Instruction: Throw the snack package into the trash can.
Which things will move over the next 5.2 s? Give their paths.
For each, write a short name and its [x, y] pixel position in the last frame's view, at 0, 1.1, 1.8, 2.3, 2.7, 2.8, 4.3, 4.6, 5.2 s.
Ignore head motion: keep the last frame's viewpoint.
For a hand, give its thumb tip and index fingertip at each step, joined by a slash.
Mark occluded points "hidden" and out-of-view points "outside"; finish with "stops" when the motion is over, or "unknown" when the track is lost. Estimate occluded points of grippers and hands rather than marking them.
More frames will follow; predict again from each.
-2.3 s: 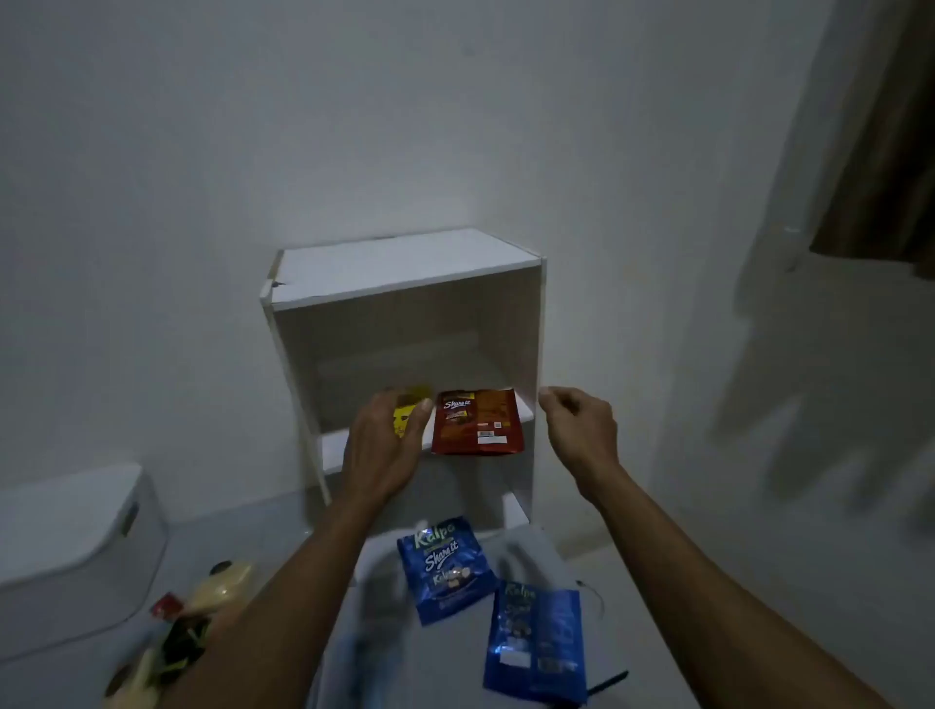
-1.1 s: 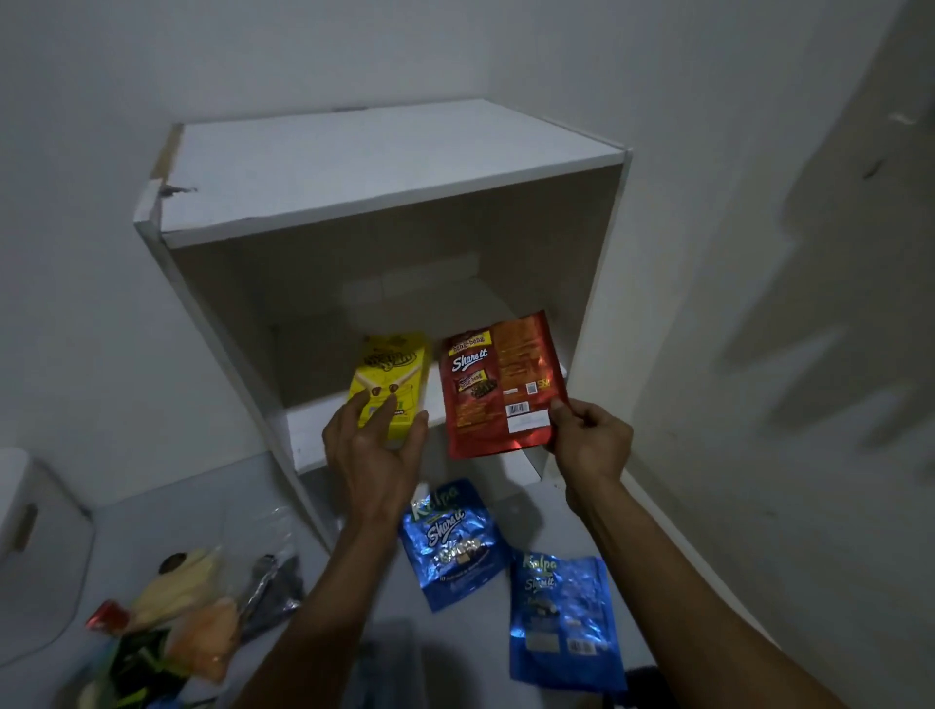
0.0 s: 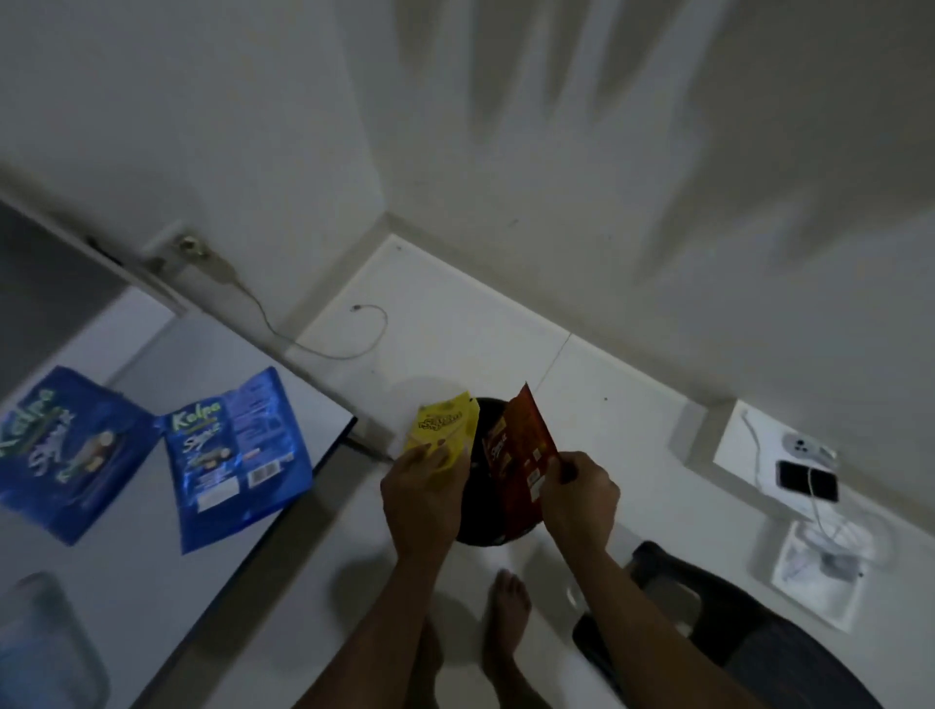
yellow snack box: [443, 431] [479, 479] [479, 479] [479, 479] [479, 479] [479, 479] [479, 479] [479, 479] hidden
red snack pouch: [517, 462] [460, 483] [460, 483] [460, 483] [460, 483] [460, 483] [460, 483] [460, 483] hidden
blue Kalpa snack pouch: [66, 453] [66, 453] [66, 453] [87, 445] [126, 451] [134, 451] [406, 386] [442, 445] [472, 473]
blue Kalpa snack pouch with barcode: [235, 458] [235, 458] [235, 458] [235, 457] [250, 453] [250, 451] [528, 420] [553, 423] [518, 499]
left hand: [467, 459]/[454, 454] [293, 381]/[255, 362] outside [26, 470]/outside [78, 450]/[7, 506] [77, 454]/[7, 505] [350, 434]/[344, 442] [442, 449]/[438, 459] [463, 442]/[451, 451]
right hand: [563, 463]/[551, 462] [407, 331]/[422, 314] [217, 465]/[264, 423] [205, 403]/[259, 365] [220, 398]/[268, 360] [220, 397]/[265, 360] [553, 392]/[556, 428] [555, 414]/[565, 437] [521, 421]/[523, 435]

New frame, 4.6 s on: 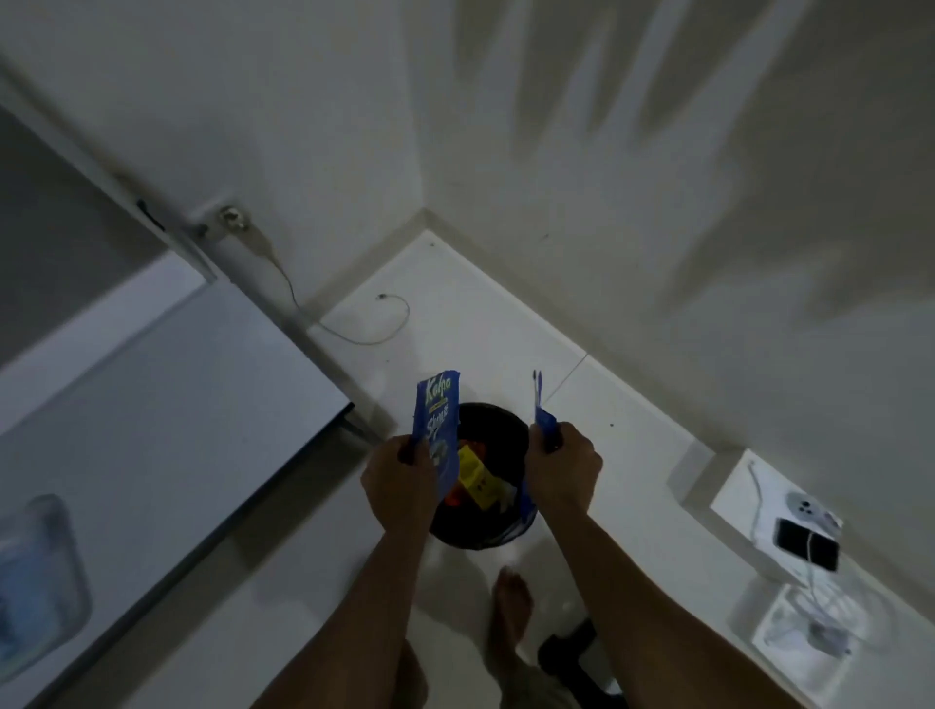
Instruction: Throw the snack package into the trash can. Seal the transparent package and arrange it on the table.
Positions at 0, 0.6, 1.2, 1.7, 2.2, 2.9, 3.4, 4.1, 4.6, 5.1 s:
blue Kalpa snack pouch: [437, 430] [463, 463] [463, 463] [463, 463] hidden hidden hidden hidden hidden hidden
blue Kalpa snack pouch with barcode: [539, 433] [481, 504] [377, 631] hidden hidden hidden hidden hidden hidden hidden
left hand: [422, 438]/[417, 446] [444, 434]/[432, 441] [104, 539]/[79, 532] outside outside outside outside outside outside unknown
right hand: [542, 425]/[546, 449] [505, 425]/[505, 439] [225, 451]/[253, 433] outside outside outside outside outside outside unknown

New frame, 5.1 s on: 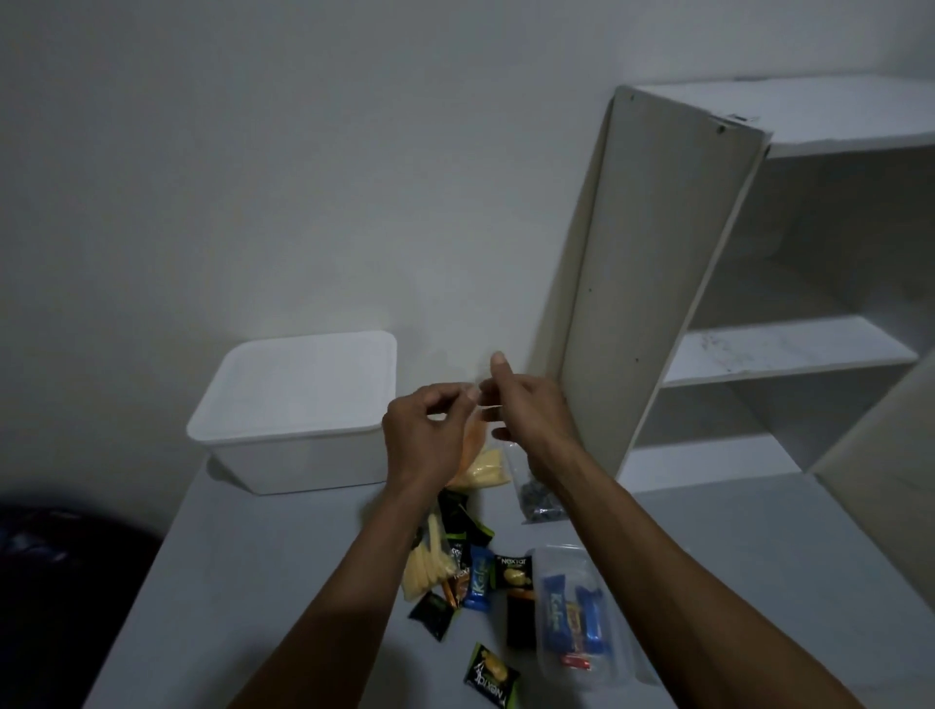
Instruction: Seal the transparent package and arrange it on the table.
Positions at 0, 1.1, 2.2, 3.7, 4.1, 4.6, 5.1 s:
clear zip bag of orange snacks: [472, 431] [453, 431] [435, 416] [426, 417] [429, 420] [429, 430] [426, 435]
left hand: [472, 389]/[472, 385] [428, 382]/[434, 389] [401, 361]/[409, 366] [400, 369]/[403, 371] [396, 369]/[399, 372] [414, 363]/[407, 368] [414, 378]/[421, 398]
right hand: [494, 355]/[480, 389] [450, 382]/[456, 387] [445, 360]/[455, 371] [433, 366]/[442, 373] [450, 373]/[468, 384] [437, 374]/[448, 394] [431, 382]/[436, 406]

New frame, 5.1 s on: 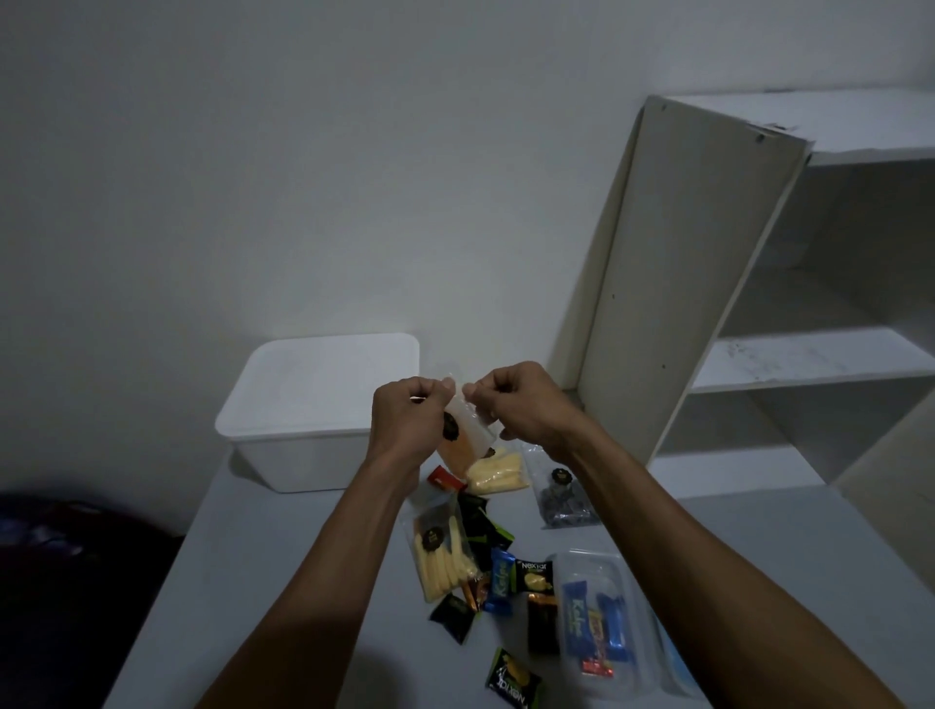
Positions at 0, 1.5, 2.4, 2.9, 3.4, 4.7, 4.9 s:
clear zip bag of orange snacks: [462, 434] [510, 451] [533, 375] stops
clear zip bag of long yellow sticks: [440, 547] [440, 547] [440, 547] [440, 547] [440, 547] [466, 491] [474, 483]
left hand: [449, 378]/[456, 398] [487, 418]/[490, 418] [515, 361]/[513, 362] [511, 358]/[510, 365] [470, 418]/[469, 417] [432, 455]/[437, 456] [446, 440]/[450, 446]
right hand: [466, 383]/[471, 406] [542, 423]/[545, 430] [556, 358]/[555, 363] [557, 360]/[558, 363] [505, 430]/[502, 425] [494, 471]/[492, 470] [505, 429]/[506, 419]

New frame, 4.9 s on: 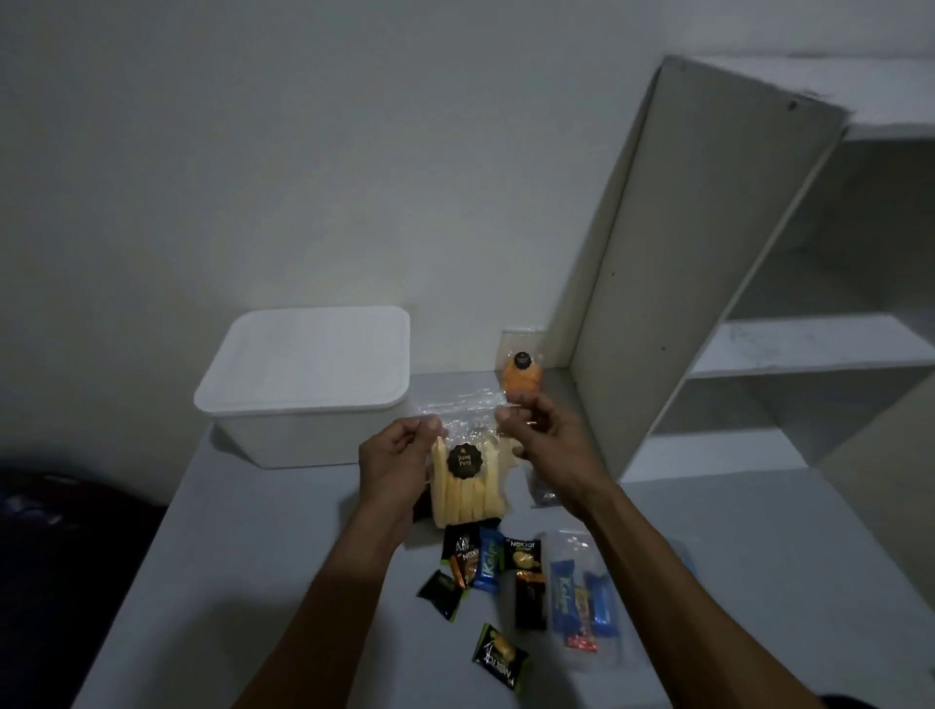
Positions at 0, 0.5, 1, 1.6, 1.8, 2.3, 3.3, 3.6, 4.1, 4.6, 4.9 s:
clear zip bag of long yellow sticks: [466, 468] [465, 449] [461, 426] [463, 420] [468, 420] [479, 422] [478, 406] [469, 405] [467, 404] [462, 416] [458, 411]
left hand: [438, 422]/[442, 429] [436, 387]/[439, 391] [435, 369]/[439, 371] [444, 355]/[449, 360] [450, 357]/[456, 359] [461, 365]/[464, 365] [438, 348]/[442, 348] [448, 346]/[451, 347] [441, 343]/[448, 348] [454, 351]/[450, 349] [448, 351]/[452, 376]
right hand: [500, 413]/[501, 402] [479, 388]/[485, 376] [453, 366]/[459, 376] [470, 358]/[475, 364] [485, 359]/[488, 367] [504, 364]/[506, 370] [476, 353]/[480, 354] [467, 352]/[471, 357] [480, 351]/[484, 356] [472, 355]/[483, 373] [465, 365]/[464, 381]

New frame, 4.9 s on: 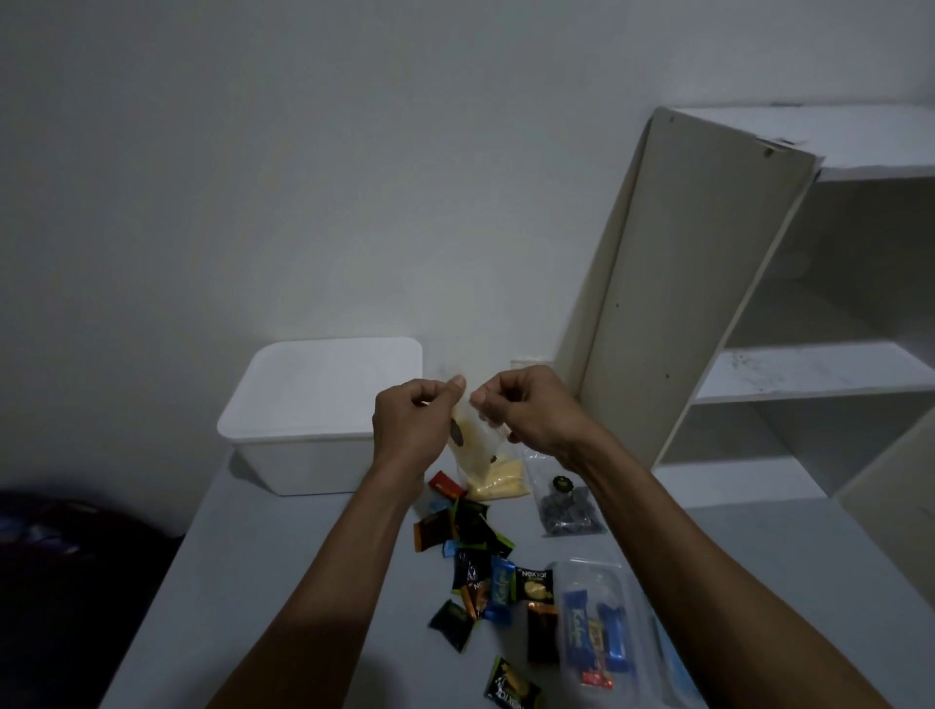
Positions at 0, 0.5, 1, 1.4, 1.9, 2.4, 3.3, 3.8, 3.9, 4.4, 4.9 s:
clear zip bag of long yellow sticks: [469, 436] [459, 437] [456, 456] [473, 446] [485, 480] [507, 429] [475, 389] stops
clear zip bag of short yellow sticks: [500, 475] [500, 475] [500, 475] [500, 475] [500, 475] [500, 475] [500, 475] [500, 475] [500, 475] [488, 469] [511, 428]
left hand: [459, 378]/[463, 401] [444, 388]/[457, 409] [464, 399]/[469, 424] [463, 417]/[474, 429] [460, 432]/[469, 434] [483, 391]/[483, 391] [455, 369]/[450, 373] [466, 415]/[449, 420] [468, 435]/[444, 441] [465, 437]/[460, 448] [483, 393]/[484, 394]
right hand: [475, 391]/[474, 406] [478, 404]/[475, 420] [480, 410]/[479, 430] [484, 418]/[481, 435] [520, 446]/[520, 451] [540, 401]/[540, 413] [494, 369]/[492, 371] [514, 412]/[516, 413] [509, 424]/[516, 421] [505, 424]/[509, 427] [542, 393]/[543, 404]

